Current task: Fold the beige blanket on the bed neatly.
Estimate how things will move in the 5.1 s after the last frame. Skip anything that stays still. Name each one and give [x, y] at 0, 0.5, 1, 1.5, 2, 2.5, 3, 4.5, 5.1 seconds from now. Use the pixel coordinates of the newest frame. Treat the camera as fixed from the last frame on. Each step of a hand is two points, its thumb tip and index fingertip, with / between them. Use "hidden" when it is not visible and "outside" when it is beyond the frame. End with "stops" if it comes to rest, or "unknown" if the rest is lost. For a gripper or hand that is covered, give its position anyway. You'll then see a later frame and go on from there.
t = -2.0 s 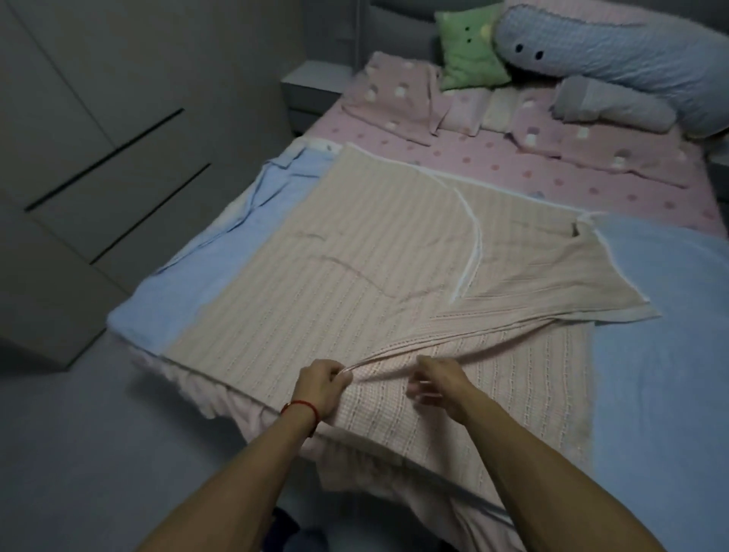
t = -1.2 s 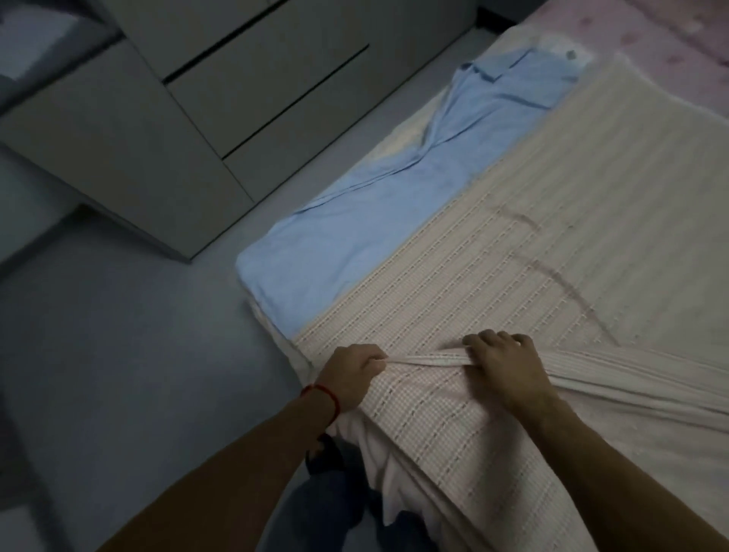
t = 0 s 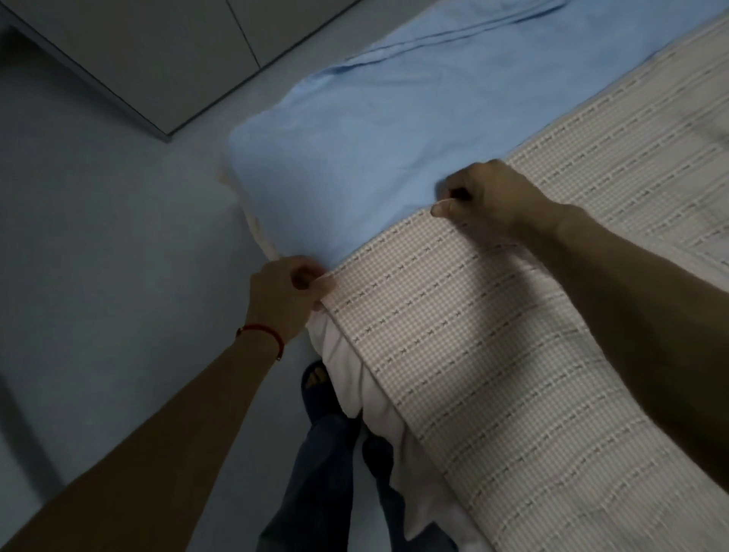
beige striped blanket: [581, 330] [688, 312] [718, 304] outside stops
left hand: [334, 280]/[326, 280] [418, 334]/[433, 286] [658, 369]/[642, 327] outside outside outside outside outside outside
right hand: [435, 209]/[456, 208] [501, 364]/[522, 322] outside [725, 441]/outside [707, 436]/outside [710, 431]/outside [721, 430]/outside [586, 196]/[600, 201] outside

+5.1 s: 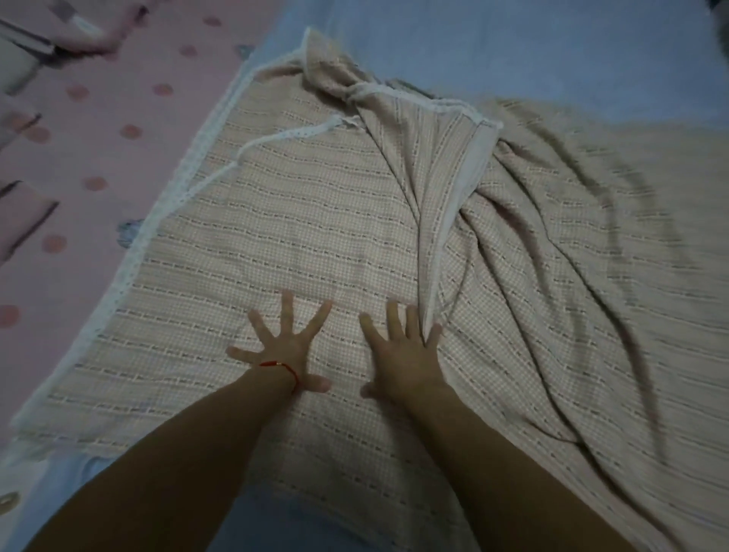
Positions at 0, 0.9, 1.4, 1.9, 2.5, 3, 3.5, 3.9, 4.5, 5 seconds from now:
beige striped blanket: [433, 296] [433, 296] [417, 274] [417, 271] [425, 253] [402, 277] [397, 283] [397, 280] [393, 283] [383, 285]
left hand: [336, 388]/[326, 300] [304, 274]/[323, 212] [312, 271]/[323, 209] [312, 274]/[322, 207] [254, 208]/[265, 218] [148, 260]/[155, 256] [119, 311]/[120, 315] [93, 323]/[90, 332] [72, 316]/[81, 330] [52, 375]/[42, 388]
right hand: [359, 387]/[363, 306] [362, 411]/[368, 334] [447, 142]/[468, 161] [483, 134]/[482, 144] [245, 197]/[246, 197] [261, 303]/[261, 283] [331, 391]/[324, 374] [338, 412]/[331, 402] [345, 448]/[332, 429] [313, 519]/[304, 494]

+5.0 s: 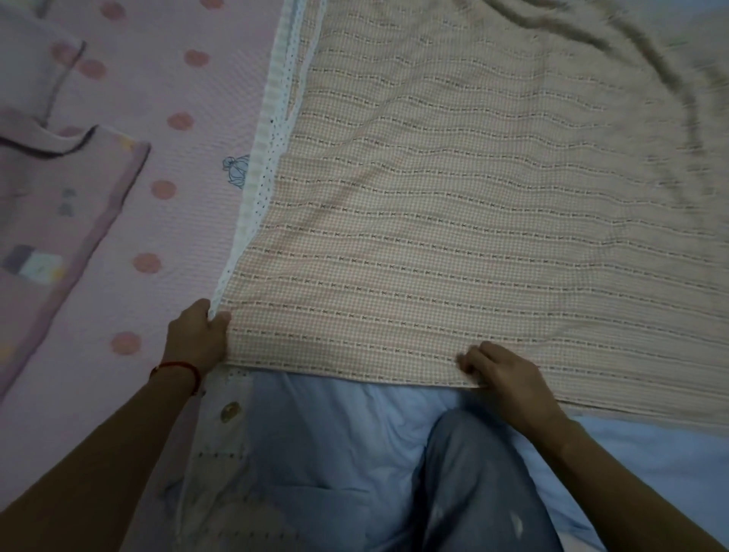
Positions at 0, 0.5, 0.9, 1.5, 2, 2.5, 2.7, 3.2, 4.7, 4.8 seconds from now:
beige striped blanket: [501, 199] [516, 206] [480, 211] [514, 212] [515, 204] [533, 219] [532, 224] [487, 210] stops
right hand: [474, 391]/[468, 373] [472, 396]/[472, 378] [637, 385]/[663, 431] [564, 373]/[551, 379] [566, 378]/[571, 377] [553, 412]/[549, 412] [505, 380]/[516, 395] [347, 173]/[378, 140] outside outside

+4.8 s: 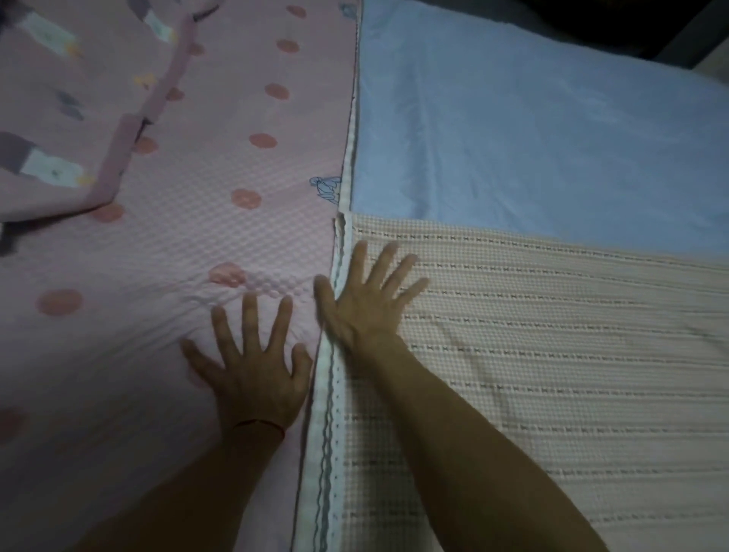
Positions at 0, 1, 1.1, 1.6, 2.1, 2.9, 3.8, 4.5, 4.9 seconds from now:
beige striped blanket: [558, 398] [558, 398] [558, 398] [558, 398] [558, 398] outside outside outside outside
left hand: [296, 347]/[284, 302] outside/[500, 491] outside/[604, 536] outside outside outside outside outside outside
right hand: [322, 271]/[364, 243] outside outside outside outside outside outside outside outside

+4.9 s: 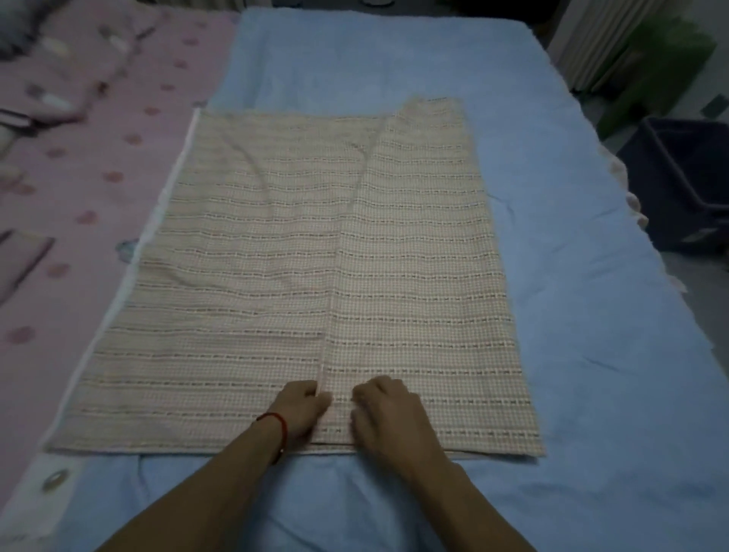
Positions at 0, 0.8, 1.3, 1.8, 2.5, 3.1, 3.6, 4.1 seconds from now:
beige striped blanket: [325, 273] [314, 278] [306, 272] [343, 254] [391, 280] [391, 280] [385, 268] [472, 249]
left hand: [333, 398]/[328, 411] [359, 290]/[321, 301] [368, 295]/[312, 301] [505, 282]/[488, 263] outside [546, 277]/[504, 262] [513, 284]/[469, 267] [648, 210]/[603, 210]
right hand: [353, 414]/[356, 398] [555, 357]/[564, 330] [552, 359]/[564, 330] [549, 359]/[557, 331] outside [503, 211]/[484, 209] [449, 174]/[441, 175] [581, 104]/[576, 108]

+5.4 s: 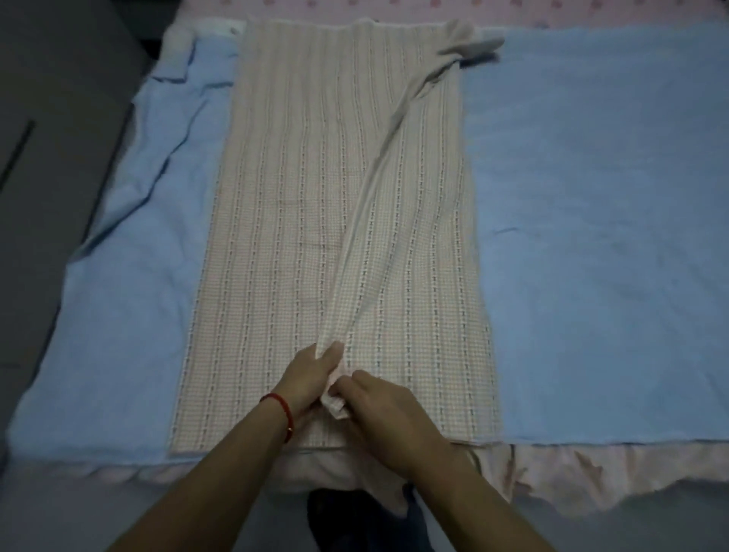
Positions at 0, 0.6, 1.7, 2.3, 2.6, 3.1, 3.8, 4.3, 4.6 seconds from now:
beige striped blanket: [347, 233] [341, 231] [328, 234] [331, 222] [341, 211] stops
left hand: [342, 343]/[348, 362] [319, 390]/[327, 386] [178, 427]/[161, 445] [159, 453]/[158, 453] [73, 342]/[88, 327] outside outside outside outside
right hand: [342, 412]/[333, 390] [401, 451]/[390, 386] [372, 433]/[358, 429] [382, 483]/[375, 458] [230, 365]/[237, 346] outside outside outside outside

